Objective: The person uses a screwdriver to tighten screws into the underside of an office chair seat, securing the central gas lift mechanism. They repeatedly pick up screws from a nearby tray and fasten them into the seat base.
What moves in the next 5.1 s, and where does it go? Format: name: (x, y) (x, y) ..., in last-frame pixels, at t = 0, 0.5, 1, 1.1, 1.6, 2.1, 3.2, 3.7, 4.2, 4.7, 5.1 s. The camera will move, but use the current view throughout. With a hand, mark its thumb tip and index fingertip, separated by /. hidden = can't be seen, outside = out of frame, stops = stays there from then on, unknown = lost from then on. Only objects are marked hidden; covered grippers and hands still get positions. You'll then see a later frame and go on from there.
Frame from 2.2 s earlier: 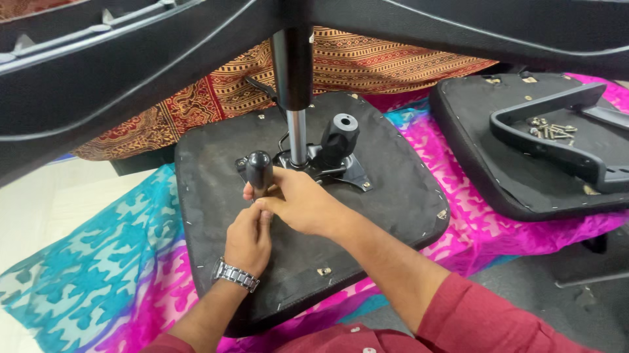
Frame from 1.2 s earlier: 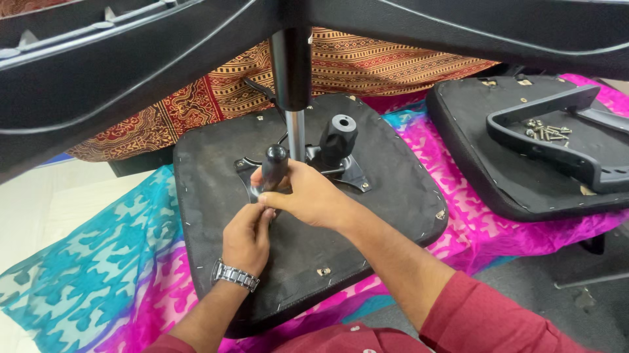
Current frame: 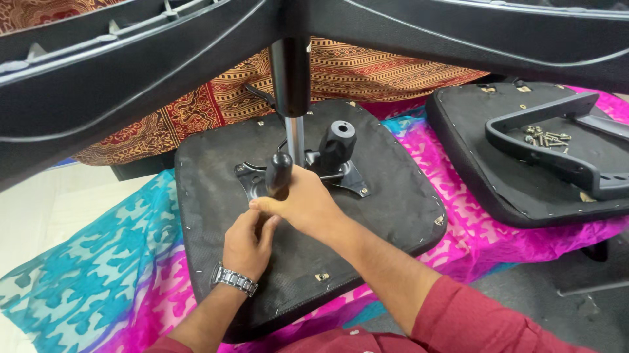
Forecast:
black-handled screwdriver: (277, 184) (271, 191) (274, 187) (283, 190) (268, 189) (361, 204) (521, 172) (585, 144) (598, 110) (583, 103) (534, 131)
left hand: (274, 220)/(267, 218) (266, 215)/(265, 211) (270, 218)/(267, 208) (269, 218)/(268, 209) (265, 215)/(269, 210) (277, 229)/(275, 208) (498, 190)/(498, 203) (568, 166)/(568, 171) (587, 132)/(592, 145) (572, 123)/(579, 136) (545, 146)/(531, 160)
right hand: (260, 203)/(277, 191) (255, 211)/(253, 189) (258, 209)/(268, 193) (261, 208)/(275, 192) (264, 210)/(260, 196) (355, 197)/(352, 200) (508, 183)/(543, 187) (573, 160)/(610, 163) (588, 127)/outside (579, 118)/(605, 111) (536, 137)/(540, 143)

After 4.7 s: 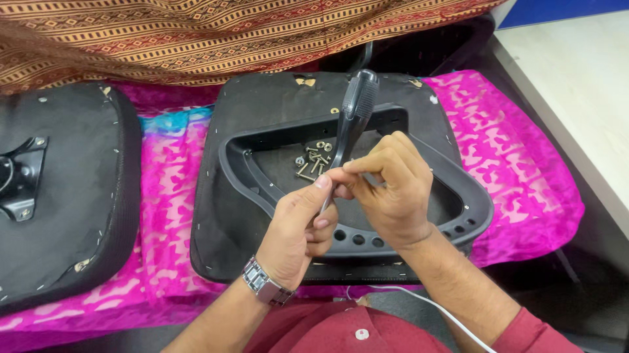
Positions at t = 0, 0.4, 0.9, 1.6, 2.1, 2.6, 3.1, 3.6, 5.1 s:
black-handled screwdriver: (343, 147) (335, 169) (371, 173) (389, 183) (324, 193) (222, 287) (159, 260) (149, 232) (115, 238)
small metal screw: hidden hidden hidden hidden (276, 192) (179, 283) (101, 264) (124, 271) (131, 269)
left hand: (320, 180)/(348, 196) (336, 195)/(330, 210) (364, 194)/(362, 197) (323, 172)/(322, 170) (287, 193)/(285, 181) (191, 286)/(191, 273) (98, 266)/(99, 252) (118, 271)/(123, 262) (133, 275)/(130, 263)
right hand: (329, 173)/(354, 170) (353, 173)/(361, 183) (386, 164)/(363, 172) (368, 167)/(370, 168) (299, 180)/(304, 188) (186, 280)/(197, 282) (138, 252)/(153, 253) (129, 225)/(148, 225) (96, 249)/(108, 234)

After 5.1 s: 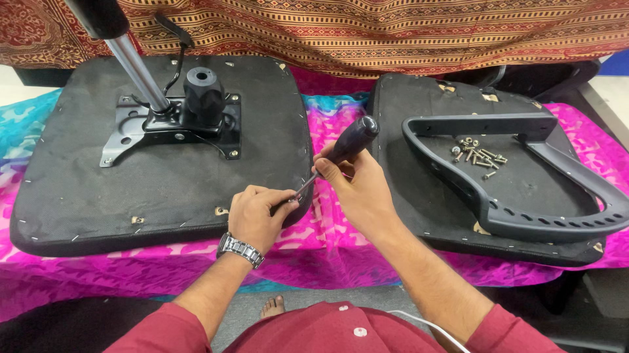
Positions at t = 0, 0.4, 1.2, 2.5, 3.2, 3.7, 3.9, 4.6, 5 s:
black-handled screwdriver: (332, 159) (328, 156) (312, 157) (308, 155) (304, 159) (303, 163) (298, 160) (297, 162) (299, 165)
right hand: (320, 164)/(323, 156) (311, 163)/(314, 152) (298, 168)/(307, 152) (293, 168)/(305, 149) (287, 172)/(290, 146) (288, 176)/(298, 156) (285, 178)/(282, 159) (282, 180)/(291, 158) (281, 183)/(283, 165)

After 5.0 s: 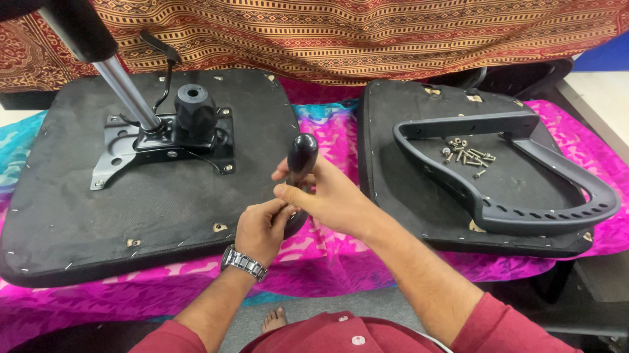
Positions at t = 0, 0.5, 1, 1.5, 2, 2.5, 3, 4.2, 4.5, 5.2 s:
right hand: (281, 193)/(282, 174) (288, 193)/(291, 172) (288, 185)/(282, 171) (286, 181)/(289, 172) (282, 191)/(285, 173) (289, 190)/(278, 175) (282, 195)/(282, 176) (283, 193)/(289, 172) (285, 191)/(295, 176) (283, 193)/(281, 166)

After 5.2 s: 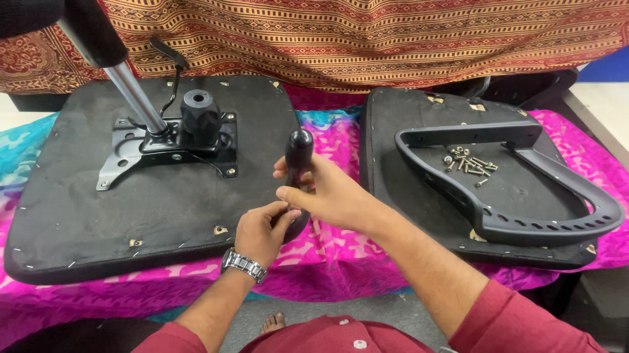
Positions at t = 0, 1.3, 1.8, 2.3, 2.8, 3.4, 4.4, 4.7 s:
black-handled screwdriver: (296, 170) (285, 173) (296, 174) (278, 179) (286, 181) (287, 176) stops
right hand: (281, 197)/(279, 170) (280, 193)/(275, 178) (275, 191)/(280, 175) (271, 199)/(275, 178) (275, 200)/(268, 176) (278, 201)/(271, 179) (275, 201)/(270, 186) (278, 197)/(272, 179)

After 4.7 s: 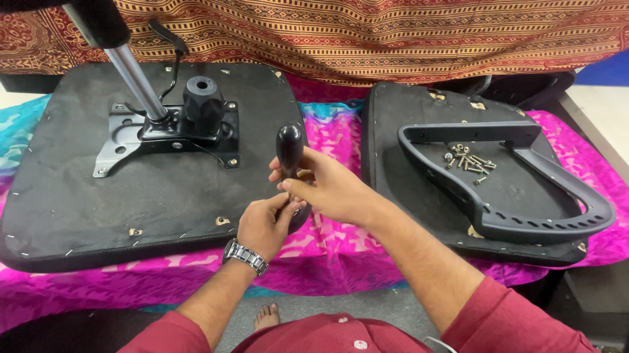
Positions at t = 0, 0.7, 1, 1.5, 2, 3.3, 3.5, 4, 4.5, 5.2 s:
black-handled screwdriver: (290, 167) (289, 168) (294, 165) (301, 169) (301, 174) (300, 178) (298, 178) (290, 170) (298, 170) (300, 172)
right hand: (285, 188)/(279, 171) (284, 187)/(277, 168) (289, 187)/(283, 168) (284, 188)/(289, 168) (284, 195)/(290, 180) (283, 196)/(287, 184) (285, 197)/(283, 191) (284, 191)/(278, 178) (283, 191)/(279, 174) (285, 189)/(291, 178)

